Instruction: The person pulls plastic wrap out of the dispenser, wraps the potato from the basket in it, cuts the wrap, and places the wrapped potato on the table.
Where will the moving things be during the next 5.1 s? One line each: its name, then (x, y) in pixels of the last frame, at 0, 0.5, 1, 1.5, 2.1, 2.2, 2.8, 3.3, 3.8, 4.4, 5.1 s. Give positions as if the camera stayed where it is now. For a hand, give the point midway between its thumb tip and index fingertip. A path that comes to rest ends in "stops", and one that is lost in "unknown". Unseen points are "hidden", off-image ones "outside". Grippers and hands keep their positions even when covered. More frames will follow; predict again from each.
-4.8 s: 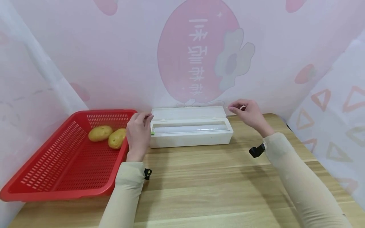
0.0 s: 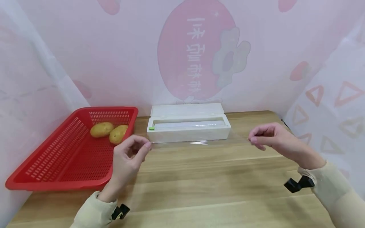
clear plastic wrap: (194, 134) (195, 151) (194, 156) (193, 156) stops
left hand: (144, 144) (149, 166) (151, 170) (151, 178) (151, 182) (151, 183) (149, 187) (146, 186) stops
right hand: (244, 141) (238, 159) (232, 170) (227, 175) (222, 171) (222, 173) (224, 177) (225, 178) (225, 179) (222, 177) (220, 177)

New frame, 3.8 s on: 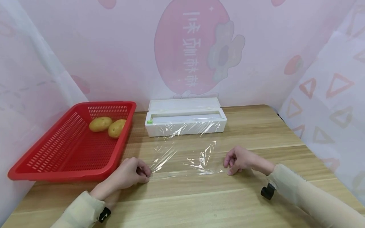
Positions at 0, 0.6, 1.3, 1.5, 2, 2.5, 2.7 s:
left hand: (143, 177) (144, 177) (145, 176) (146, 176) (169, 144) (175, 108) (166, 104)

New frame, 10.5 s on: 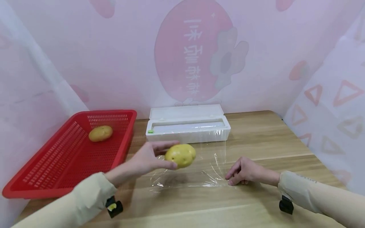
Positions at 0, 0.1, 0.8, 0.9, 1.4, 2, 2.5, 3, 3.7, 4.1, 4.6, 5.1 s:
clear plastic wrap: (193, 161) (193, 160) (192, 154) (192, 156) (192, 156) (192, 156) (192, 156) (193, 155) (191, 152) stops
yellow potato: (180, 156) (183, 160) (191, 165) (192, 167) (190, 168) (190, 167) stops
left hand: (172, 152) (175, 156) (182, 161) (182, 163) (180, 165) (177, 166) (166, 190) (163, 183) (163, 173) (167, 170) (181, 167) (182, 163)
right hand: (221, 181) (221, 181) (221, 181) (221, 181) (221, 181) (212, 184) (214, 185) (214, 180) (211, 165) stops

